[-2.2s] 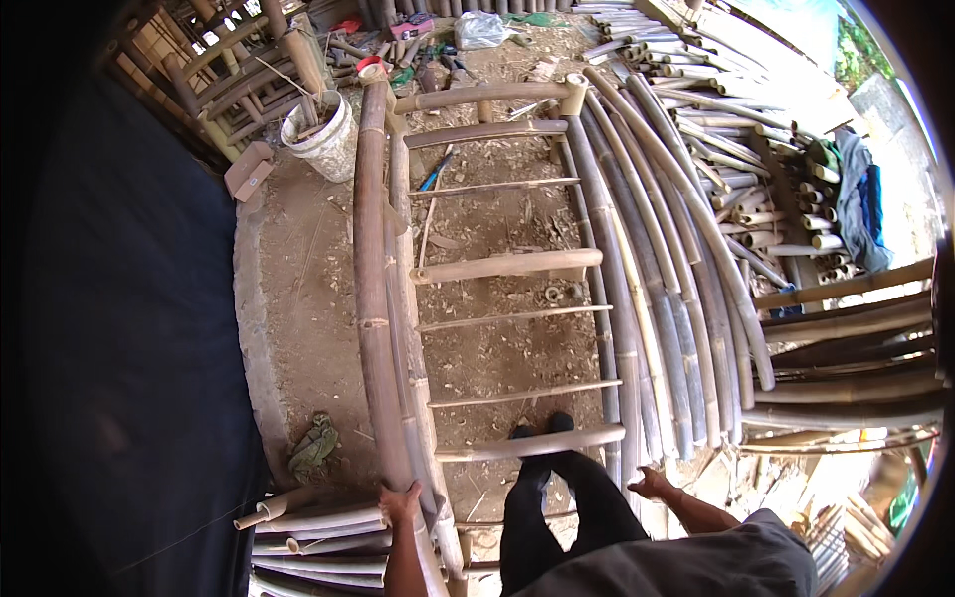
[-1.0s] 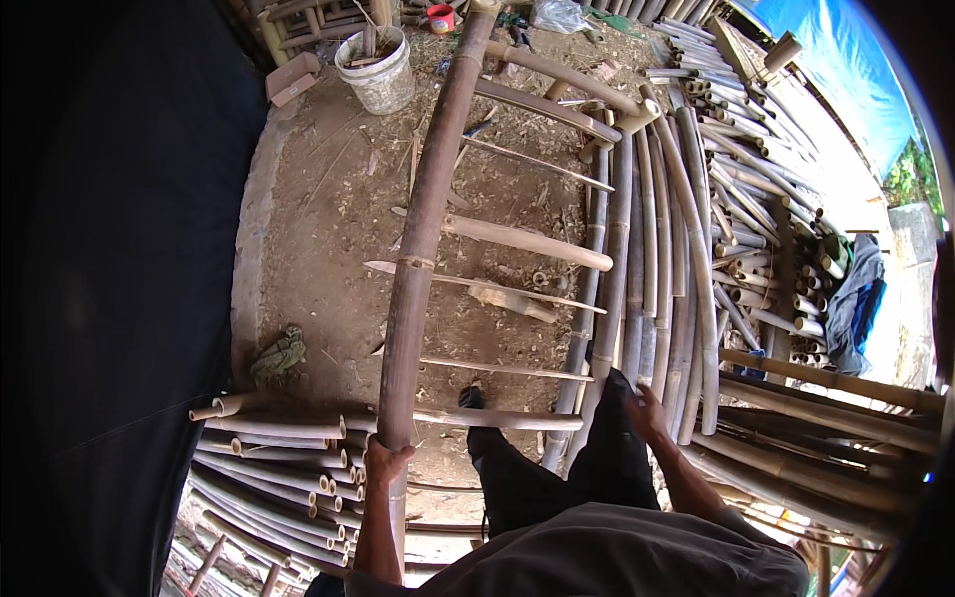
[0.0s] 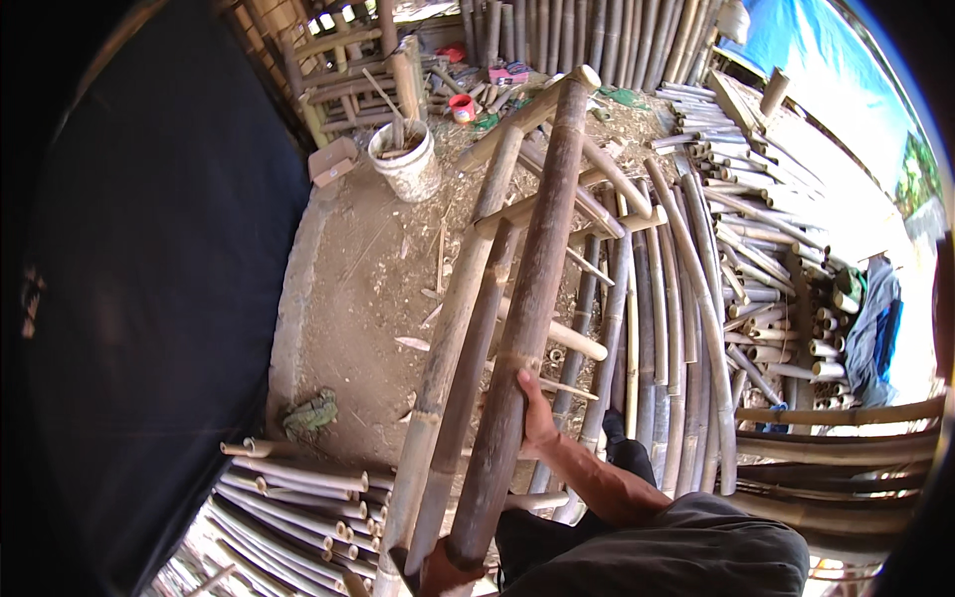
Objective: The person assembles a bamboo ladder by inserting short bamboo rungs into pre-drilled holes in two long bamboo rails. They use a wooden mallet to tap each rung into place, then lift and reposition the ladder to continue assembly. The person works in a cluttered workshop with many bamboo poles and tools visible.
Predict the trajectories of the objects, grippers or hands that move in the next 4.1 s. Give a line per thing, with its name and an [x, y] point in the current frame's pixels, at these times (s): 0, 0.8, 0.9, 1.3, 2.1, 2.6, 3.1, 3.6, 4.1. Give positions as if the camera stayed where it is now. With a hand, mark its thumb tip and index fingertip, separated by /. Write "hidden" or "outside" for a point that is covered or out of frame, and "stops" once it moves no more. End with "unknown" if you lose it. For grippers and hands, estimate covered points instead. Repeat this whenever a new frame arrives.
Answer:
bamboo ladder frame: [515, 351] [490, 351] [494, 349] [472, 416] [473, 505] outside outside [354, 480] [229, 350]
left hand: [489, 571]/[451, 537] [471, 574]/[429, 551] [473, 580]/[429, 559] [486, 574]/[449, 572] outside/[440, 590] outside outside [221, 503]/[227, 447] [209, 365]/[222, 334]
right hand: [526, 369]/[489, 387] [506, 425]/[485, 418] [522, 386]/[504, 393] [485, 359]/[472, 386] [499, 320]/[495, 323] [656, 185]/[689, 214] [841, 223]/[860, 219] [869, 312]/[883, 311] [249, 408]/[245, 377]

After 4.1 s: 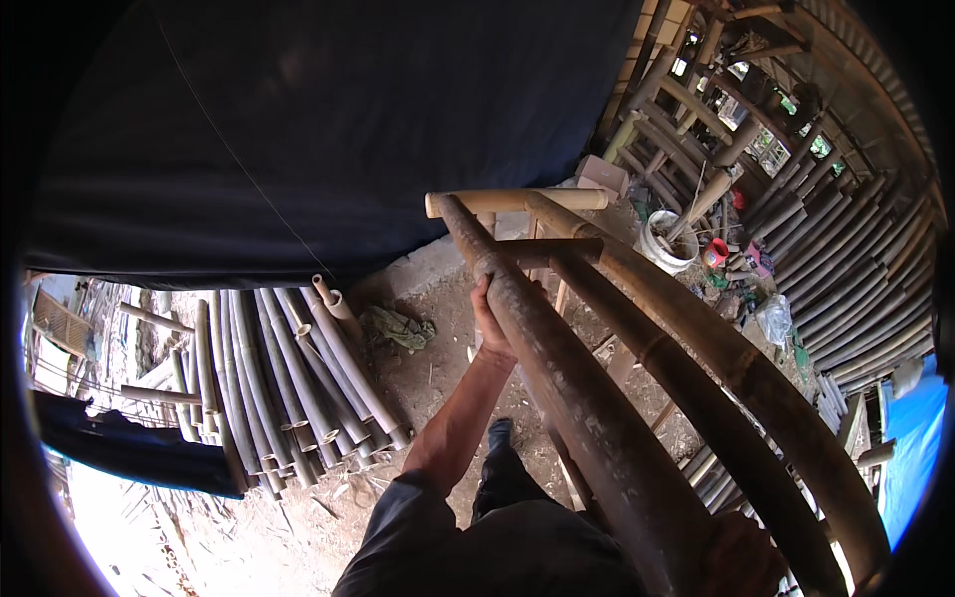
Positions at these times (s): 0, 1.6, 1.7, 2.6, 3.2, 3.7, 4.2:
bamboo ladder frame: [627, 381] [482, 189] [483, 193] [439, 122] [438, 136] [523, 189] [591, 297]
left hand: [479, 277]/[523, 273] [401, 245]/[433, 237] [397, 241]/[428, 233] [369, 183]/[387, 175] [347, 178]/[368, 186] [349, 190]/[359, 195] [555, 289]/[544, 246]
right hand: [731, 529]/[748, 513] [502, 118]/[485, 129] [492, 141]/[499, 126] [313, 18]/outside [284, 54]/[329, 25] [432, 297]/[446, 277] [554, 514]/[561, 518]

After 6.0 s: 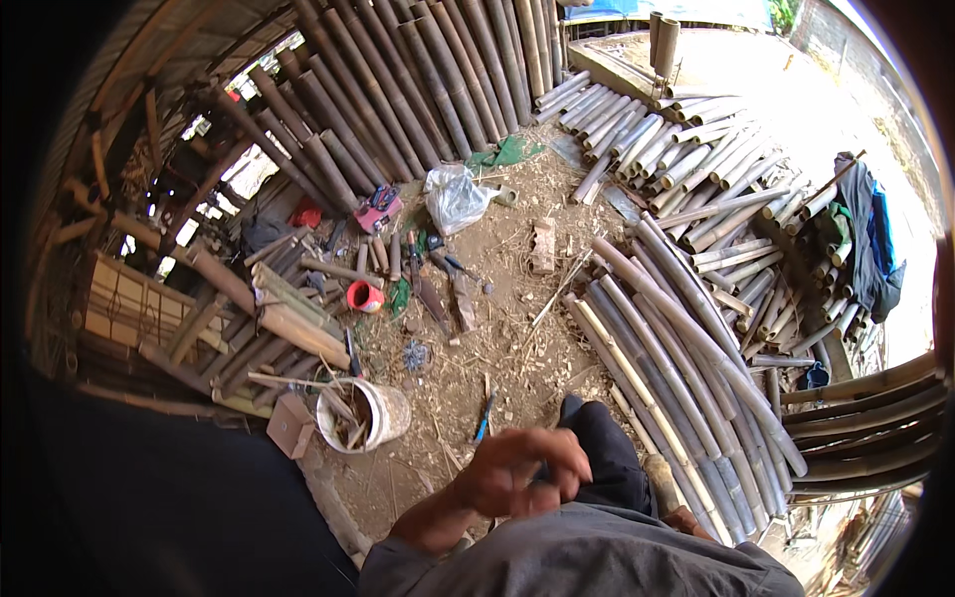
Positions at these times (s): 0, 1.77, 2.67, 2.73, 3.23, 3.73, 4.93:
wooden mallet: [661, 485] [417, 237] [388, 305] stops
pale rough wooden block: [543, 245] [543, 245] [542, 250] [539, 247] [544, 188] [544, 192] [579, 205]
long gray-brown wooden block: [464, 303] [464, 303] [463, 311] [461, 312] [522, 226] [517, 344] [528, 273]
long thin bamboo strip: [560, 290] [560, 290] [560, 290] [560, 290] [560, 290] [547, 343] [537, 351]
left hand: [554, 488]/[575, 464] [481, 108]/[490, 107] [536, 221]/[561, 230] [536, 219]/[560, 227] [527, 171]/[547, 163] [528, 170]/[545, 162] [573, 204]/[580, 206]
right hand: [659, 508]/[669, 503] [418, 218]/[400, 235] [466, 286]/[447, 304] [465, 288]/[448, 305] [502, 234]/[515, 243] [498, 325]/[496, 342] [426, 267]/[420, 279]

